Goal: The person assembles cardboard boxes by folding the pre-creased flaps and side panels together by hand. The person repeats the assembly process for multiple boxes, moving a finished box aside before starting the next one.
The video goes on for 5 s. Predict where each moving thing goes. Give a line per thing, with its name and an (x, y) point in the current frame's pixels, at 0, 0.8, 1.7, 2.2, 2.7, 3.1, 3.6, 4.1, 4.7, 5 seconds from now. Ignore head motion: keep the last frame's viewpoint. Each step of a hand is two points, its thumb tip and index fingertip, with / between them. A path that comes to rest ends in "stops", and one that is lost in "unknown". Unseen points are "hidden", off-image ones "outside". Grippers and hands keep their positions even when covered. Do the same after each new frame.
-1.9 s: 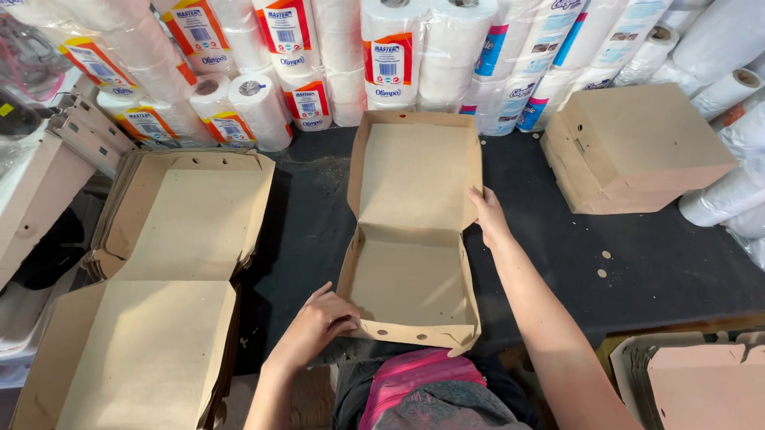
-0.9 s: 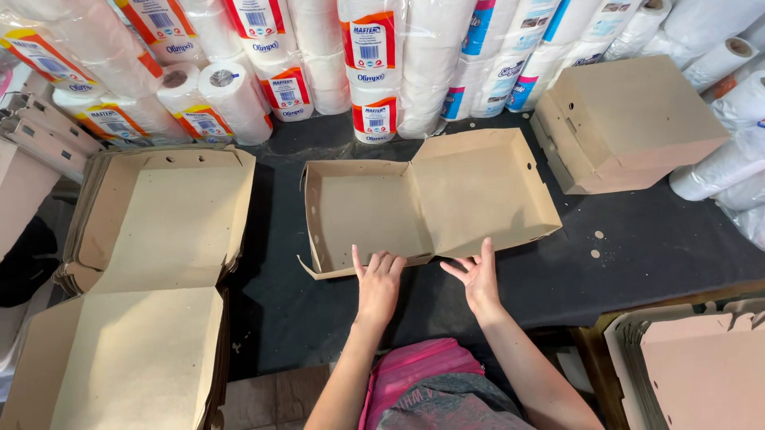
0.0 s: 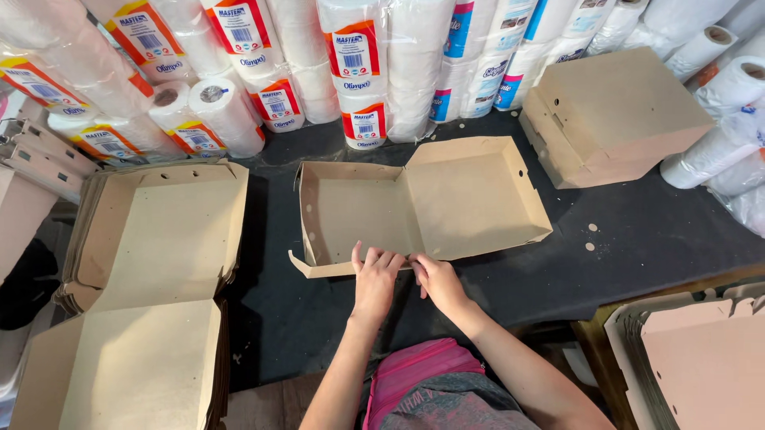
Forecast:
brown cardboard box with hinged lid: (410, 213) (384, 220) (370, 219) (371, 219) (372, 218) (373, 216) (366, 216) (383, 221) (413, 179) (406, 200)
left hand: (396, 266)/(399, 265) (350, 278)/(356, 281) (407, 277)/(411, 266) (414, 281)/(421, 268) (463, 283)/(480, 253) (465, 289)/(478, 257) (425, 244)/(423, 218) (410, 165)/(405, 149) (349, 119)/(345, 125) (288, 220)/(318, 203)
right hand: (413, 265)/(407, 262) (429, 273)/(425, 265) (489, 258)/(486, 249) (488, 254)/(488, 250) (490, 256)/(486, 254) (509, 248)/(509, 245) (499, 218)/(502, 212) (515, 212)/(514, 203) (466, 262)/(475, 220) (415, 311)/(412, 295)

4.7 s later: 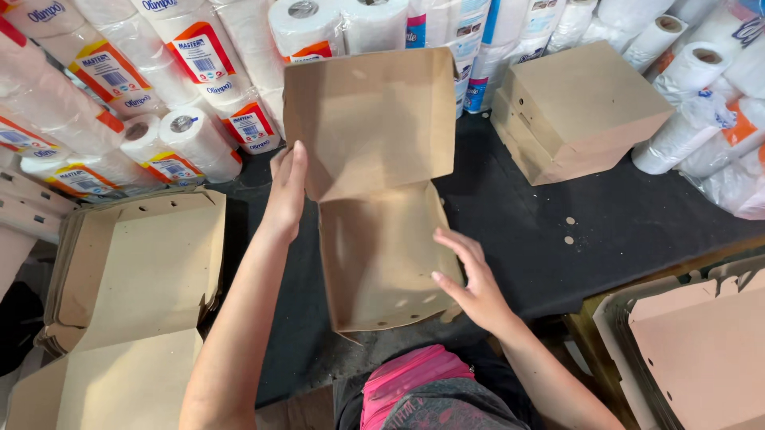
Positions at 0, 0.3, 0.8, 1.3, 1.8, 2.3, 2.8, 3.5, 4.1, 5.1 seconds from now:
brown cardboard box with hinged lid: (377, 193) (376, 214) (356, 229) (350, 231) (351, 232) (366, 235) (366, 239) (368, 242) (372, 241) (192, 330)
left hand: (304, 142)/(307, 146) (256, 246)/(289, 225) (330, 297)/(308, 289) (372, 278)/(372, 277) (385, 276)/(383, 275) (331, 302)/(322, 302) (275, 311)/(274, 309) (243, 317)/(257, 313) (254, 293)/(259, 283) outside
right hand: (437, 271)/(442, 228) (395, 323)/(390, 308) (429, 269)/(429, 277) (428, 265)/(430, 270) (427, 264)/(430, 272) (460, 265)/(466, 273) (353, 299)/(350, 300) (352, 341)/(349, 331) (462, 279)/(461, 274) (313, 240)/(310, 224)

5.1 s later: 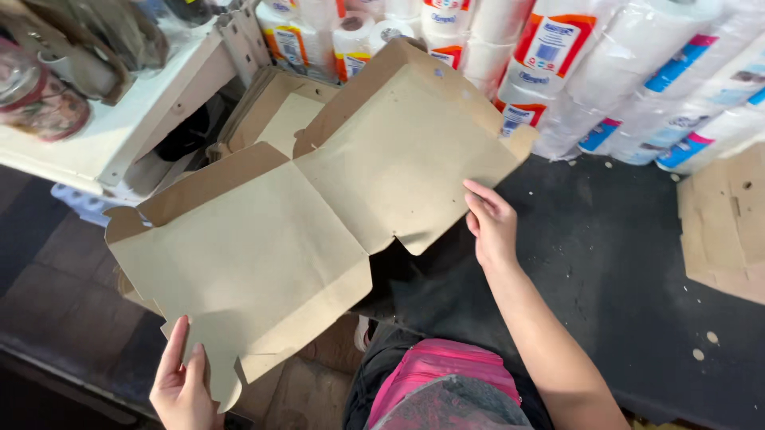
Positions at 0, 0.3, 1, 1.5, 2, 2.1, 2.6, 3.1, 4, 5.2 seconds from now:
brown cardboard box with hinged lid: (325, 209) (262, 197) (266, 194) (271, 189) stops
brown cardboard box with hinged lid: (735, 215) (735, 215) (735, 215) (735, 215) (735, 215) (735, 215) (735, 215) outside outside (571, 189)
left hand: (200, 348)/(183, 322) (172, 360)/(152, 343) (212, 344)/(186, 336) (221, 338)/(177, 340) (419, 228)/(418, 210) (464, 234)/(470, 218) (503, 252)/(509, 246) (501, 254)/(510, 249) (501, 253)/(508, 249) (499, 216)/(518, 198)
right hand: (467, 196)/(469, 181) (384, 151)/(380, 137) (328, 260)/(323, 230) (370, 279)/(358, 255) (546, 304)/(533, 292) (572, 320)/(564, 306) (718, 328)/(746, 321) outside (742, 276)/(755, 249) (584, 228)/(612, 202)

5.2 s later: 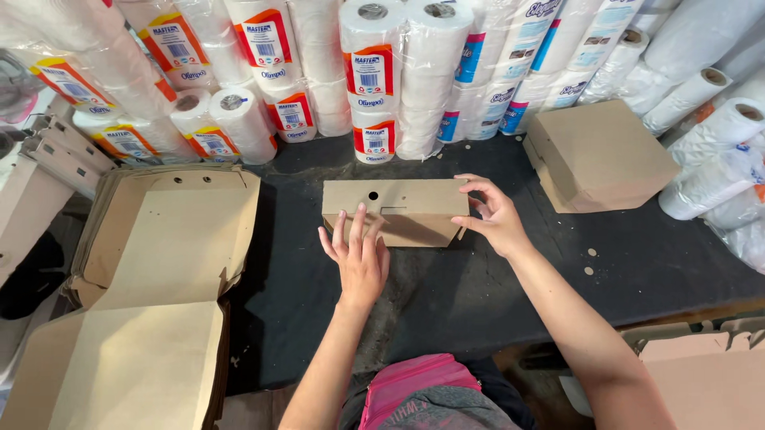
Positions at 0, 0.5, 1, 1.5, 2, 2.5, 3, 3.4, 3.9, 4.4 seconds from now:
brown cardboard box with hinged lid: (396, 210) (402, 210) (403, 215) (395, 198) (395, 203) (394, 202) (395, 212) (397, 207) (400, 228) (435, 211)
left hand: (380, 238)/(385, 219) (400, 233)/(395, 209) (401, 247)/(396, 224) (406, 273)/(389, 242) (357, 257)/(339, 220) (356, 261)/(339, 225) (359, 259)/(343, 249) (342, 245)/(336, 255) (371, 309)/(381, 278) (368, 312)/(364, 311)
right hand: (451, 220)/(461, 190) (474, 195)/(463, 180) (484, 186)/(459, 182) (457, 210)/(472, 179) (465, 216)/(473, 220) (475, 202)/(468, 217) (502, 210)/(487, 229) (514, 216)/(495, 237) (455, 192)/(463, 183) (499, 185)/(500, 179)

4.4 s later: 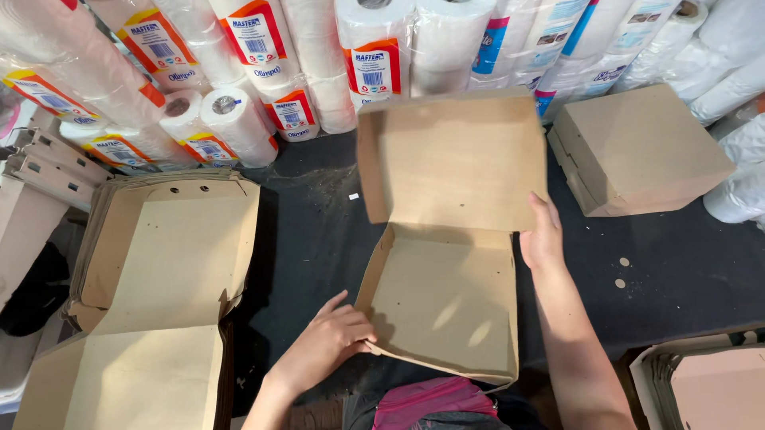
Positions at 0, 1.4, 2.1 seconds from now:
brown cardboard box with hinged lid: (449, 231) (417, 223) (418, 221)
left hand: (377, 349)/(372, 349) (381, 282)/(386, 281) (395, 289)/(393, 276)
right hand: (522, 197)/(523, 187) (462, 285)/(460, 286) (407, 286)/(409, 274)

